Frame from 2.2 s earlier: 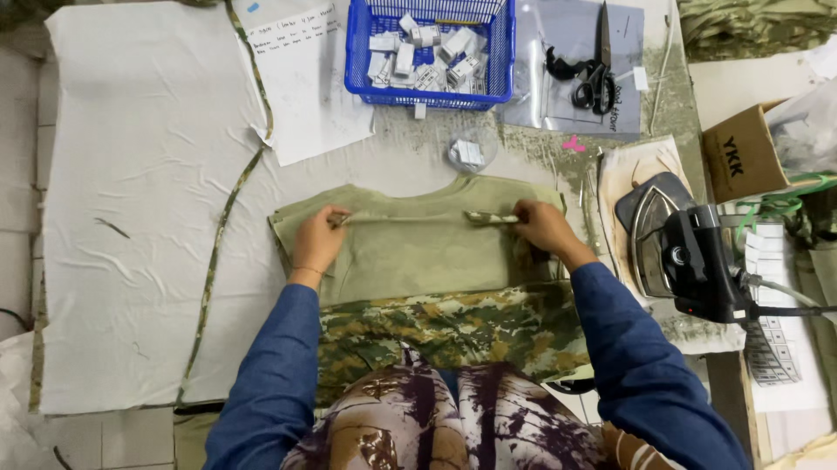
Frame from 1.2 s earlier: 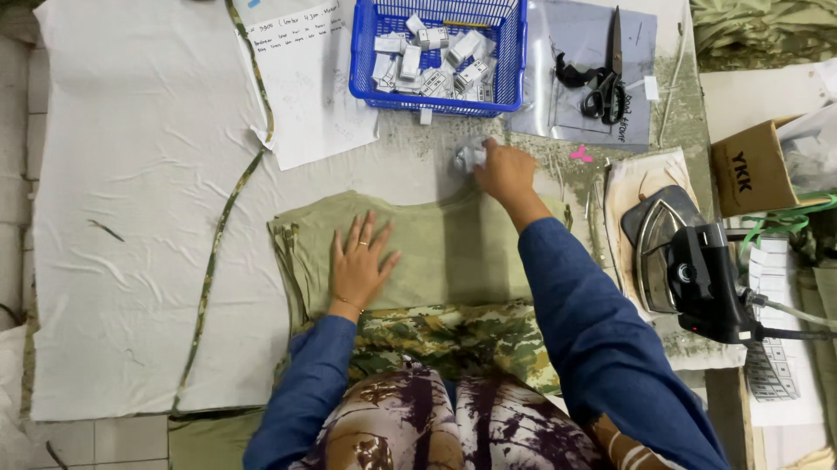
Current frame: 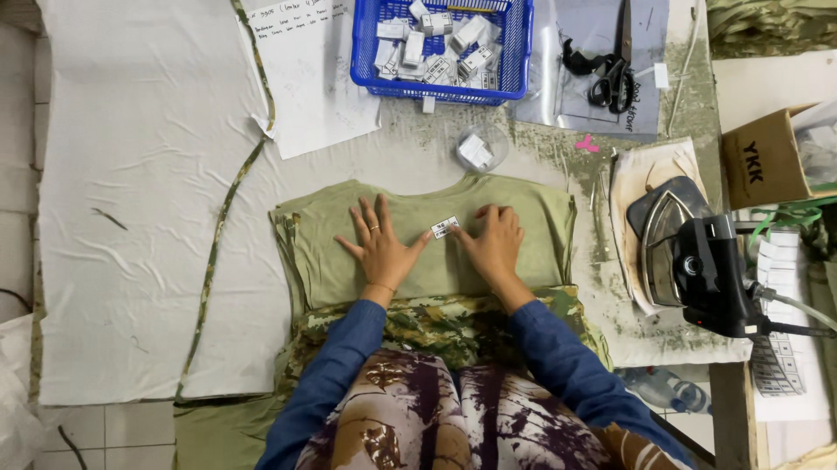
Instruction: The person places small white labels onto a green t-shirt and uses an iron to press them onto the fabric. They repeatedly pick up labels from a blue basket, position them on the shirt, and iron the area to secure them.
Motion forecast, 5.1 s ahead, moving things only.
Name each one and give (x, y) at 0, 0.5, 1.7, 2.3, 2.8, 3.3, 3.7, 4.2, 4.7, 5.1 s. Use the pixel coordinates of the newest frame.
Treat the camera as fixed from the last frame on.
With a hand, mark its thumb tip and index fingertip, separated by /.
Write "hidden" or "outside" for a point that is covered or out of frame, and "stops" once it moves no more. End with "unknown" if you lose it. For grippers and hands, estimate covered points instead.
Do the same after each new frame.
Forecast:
black steam iron: (696, 265) (696, 265) (652, 249) (527, 228) (700, 266) (696, 260) stops
green camouflage shirt panel: hidden hidden hidden hidden hidden (445, 312) (444, 310) (431, 247) (439, 247) (425, 248)
left hand: (430, 235)/(381, 196) (423, 235)/(375, 195) (346, 226)/(321, 200) (328, 228)/(310, 209) (406, 296)/(402, 276) (423, 330)/(420, 322) (400, 327)/(396, 307) (355, 208)/(344, 210) (426, 274)/(430, 248) (400, 240)/(392, 206)
right hand: (453, 231)/(480, 219) (445, 235)/(477, 221) (621, 210)/(646, 201) (489, 219)/(508, 191) (642, 230)/(661, 207) (466, 332)/(466, 318) (502, 317)/(495, 299) (512, 192)/(520, 190) (489, 236)/(505, 199) (466, 160)/(472, 144)

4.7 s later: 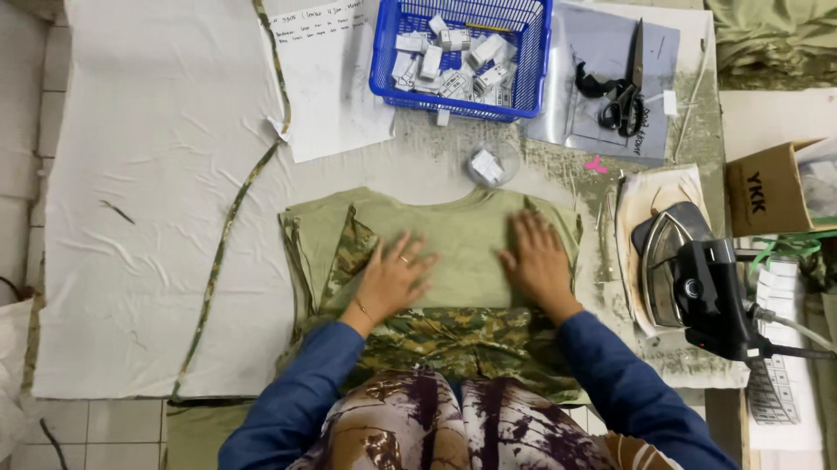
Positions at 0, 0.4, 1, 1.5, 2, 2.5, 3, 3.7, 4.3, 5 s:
black steam iron: (698, 286) (698, 286) (698, 286) (698, 286) (698, 286) (698, 286) (593, 250) (665, 264) (698, 288) (698, 288)
green camouflage shirt panel: hidden hidden hidden hidden hidden hidden hidden hidden (453, 325) (442, 253)
small white label: hidden hidden (496, 171) (445, 243) (441, 239) (442, 238) (442, 238) (442, 238) (442, 238) hidden
left hand: (432, 284)/(437, 258) (408, 249)/(402, 214) (406, 251)/(399, 219) (431, 252)/(396, 212) (424, 245)/(384, 204) (390, 232)/(362, 204) (346, 232)/(323, 208) (433, 367)/(432, 347) (392, 323)/(386, 307) (370, 203)/(359, 199)
right hand: (497, 250)/(514, 214) (477, 173)/(483, 158) (506, 176)/(503, 175) (457, 244)/(484, 228) (455, 241)/(487, 226) (582, 227)/(624, 219) (568, 243)/(595, 227) (652, 218)/(680, 225) (516, 307)/(510, 288) (532, 204)/(540, 200)

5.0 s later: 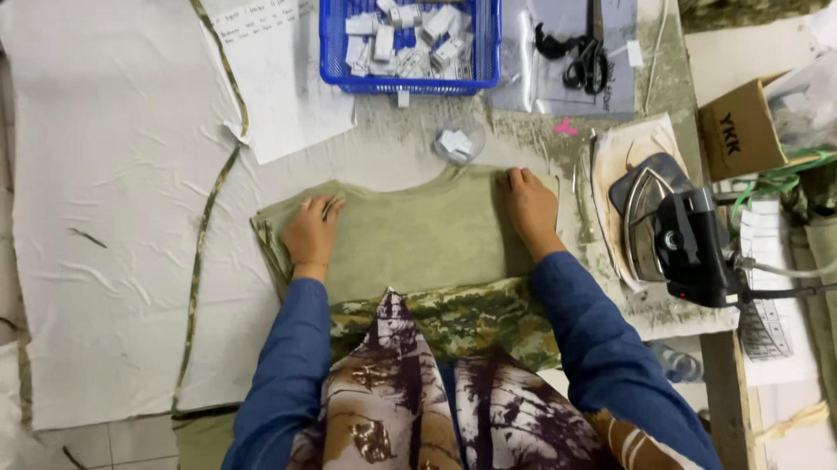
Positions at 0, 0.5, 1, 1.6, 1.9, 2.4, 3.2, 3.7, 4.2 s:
black steam iron: (680, 240) (680, 240) (680, 240) (680, 240) (680, 240) (680, 240) (680, 240) (648, 225) (424, 239)
small white label: hidden hidden (459, 138) (424, 263) (422, 271) (419, 235) stops
left hand: (342, 203)/(330, 201) (326, 225)/(287, 205) (376, 245)/(366, 227) (424, 266)/(403, 238) (425, 276)/(414, 234) (407, 246)/(360, 210) (404, 240)/(368, 206) (265, 254)/(238, 241) (270, 241)/(243, 227)
right hand: (505, 181)/(511, 176) (494, 141)/(496, 135) (466, 138)/(466, 138) (429, 256)/(430, 246) (429, 266)/(424, 251) (435, 235)/(452, 223) (433, 232)/(455, 220) (630, 193)/(665, 188) (385, 266)/(387, 228)

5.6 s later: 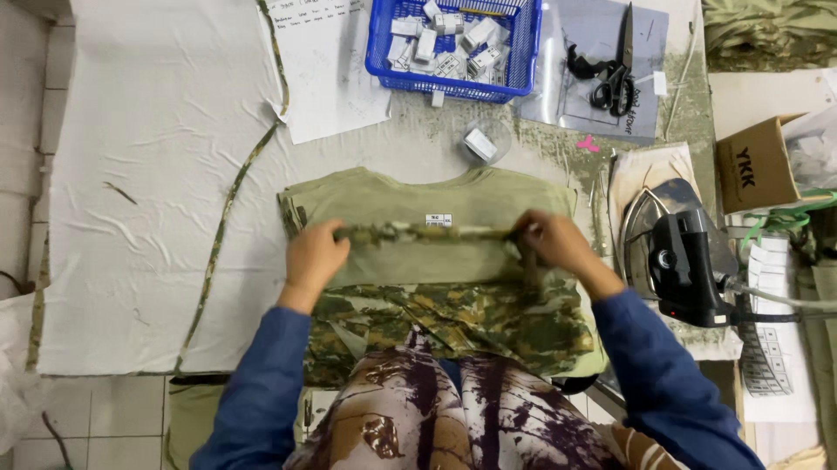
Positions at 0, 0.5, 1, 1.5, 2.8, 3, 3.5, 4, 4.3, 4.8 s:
black steam iron: (675, 261) (675, 261) (675, 261) (675, 261) (675, 261) (675, 261) (675, 261) (557, 223) (443, 225) (671, 247)
green camouflage shirt panel: (432, 256) (435, 231) stops
left hand: (351, 242)/(347, 231) (365, 187)/(350, 186) (392, 209)/(382, 180) (392, 206)/(378, 176) (425, 223)/(385, 182) (427, 225)/(382, 183) (392, 214)/(369, 184) (354, 210)/(336, 186) (343, 210)/(324, 189) (359, 217)/(339, 192)
right hand: (524, 237)/(518, 226) (528, 191)/(529, 184) (542, 175)/(572, 145) (500, 143)/(495, 141) (456, 223)/(473, 213) (452, 222)/(471, 209) (569, 192)/(611, 179) (537, 213)/(561, 193) (403, 238)/(413, 208) (677, 195)/(707, 213)

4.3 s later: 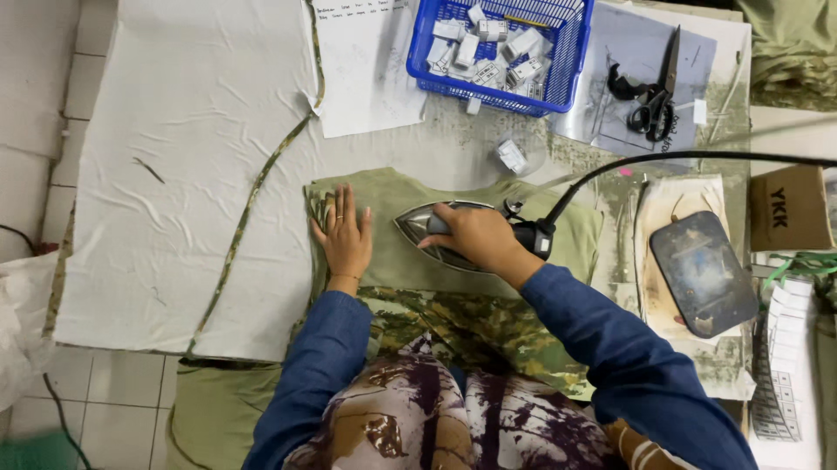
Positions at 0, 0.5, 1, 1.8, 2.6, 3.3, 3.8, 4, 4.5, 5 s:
black steam iron: (468, 238) (694, 280) (703, 287) stops
green camouflage shirt panel: hidden hidden (473, 327) (467, 278) (466, 237) stops
small white label: hidden hidden hidden hidden hidden hidden (536, 138) (499, 202) (473, 250) (469, 233)
left hand: (367, 211)/(350, 188) (384, 220)/(366, 194) (473, 334)/(463, 308) (377, 253)/(378, 238) (378, 180)/(363, 173) (420, 222)/(409, 190) (420, 221)/(410, 190) (420, 222)/(410, 190) (469, 268)/(458, 260) (454, 235)/(421, 195)
right hand: (428, 247)/(440, 217) (705, 228)/(734, 249) (488, 312)/(487, 311) (562, 282)/(550, 263) (539, 189)/(551, 180) (514, 156)/(525, 148) (545, 146)/(546, 136) (516, 202)/(511, 194) (465, 252)/(475, 220) (483, 233)/(501, 225)

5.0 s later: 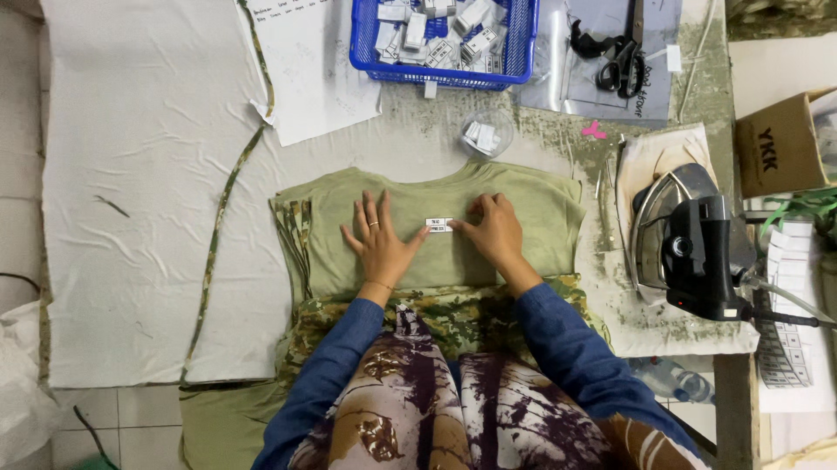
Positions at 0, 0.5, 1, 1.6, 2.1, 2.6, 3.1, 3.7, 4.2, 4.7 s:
black steam iron: (688, 248) (688, 248) (673, 237) (489, 218) (682, 239) stops
green camouflage shirt panel: hidden hidden hidden hidden hidden (445, 308) (431, 252) (432, 237) (424, 236) (424, 236)
left hand: (426, 230)/(385, 194) (428, 228)/(393, 191) (358, 218)/(338, 189) (325, 216)/(305, 192) (369, 247)/(352, 221) (440, 317)/(436, 304) (341, 234)/(336, 229) (346, 186)/(330, 166) (377, 218)/(356, 188) (378, 220)/(356, 191)
right hand: (455, 224)/(473, 212) (454, 222)/(476, 214) (668, 193)/(699, 207) (448, 217)/(468, 185) (669, 200)/(742, 191) (451, 304)/(460, 305) (533, 212)/(531, 203) (522, 178)/(545, 159) (487, 132)/(500, 125) (501, 123)/(500, 116)

